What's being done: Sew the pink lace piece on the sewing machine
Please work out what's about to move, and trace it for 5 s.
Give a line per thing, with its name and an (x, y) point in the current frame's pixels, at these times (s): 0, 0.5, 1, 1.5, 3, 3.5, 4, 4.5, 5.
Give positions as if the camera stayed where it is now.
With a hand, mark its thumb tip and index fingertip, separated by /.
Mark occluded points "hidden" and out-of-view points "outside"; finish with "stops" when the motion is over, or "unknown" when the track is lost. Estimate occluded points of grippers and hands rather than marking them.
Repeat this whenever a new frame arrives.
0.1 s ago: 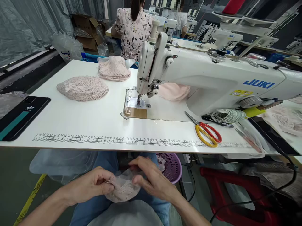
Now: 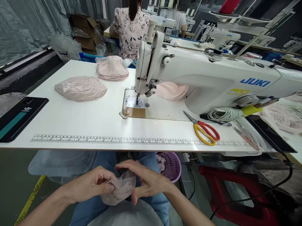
pink lace piece: (119, 189) (118, 182) (119, 184) (124, 184) (132, 180) (138, 183) (144, 186) (139, 186) (136, 188)
left hand: (118, 187)/(120, 196) (116, 191)/(116, 191) (117, 188)/(117, 190) (119, 187)/(121, 189) unknown
right hand: (126, 207)/(117, 168) (120, 192)/(121, 175) (128, 194)/(127, 186) (132, 183)/(132, 183) (132, 193)/(132, 190) (142, 201)/(137, 193) (157, 197)/(154, 191) (147, 195)/(145, 190) (150, 203)/(150, 192)

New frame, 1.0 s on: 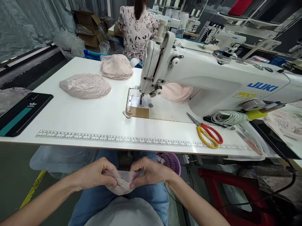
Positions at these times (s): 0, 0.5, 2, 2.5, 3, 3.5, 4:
pink lace piece: (121, 183) (127, 183) (134, 179) (139, 182) (146, 186) (141, 185) (138, 188)
right hand: (131, 193)/(129, 185) (135, 183)/(134, 182) (134, 192)/(134, 189) (143, 200)/(138, 192) (159, 198)/(156, 191) (149, 195)/(146, 190) (151, 202)/(151, 192)

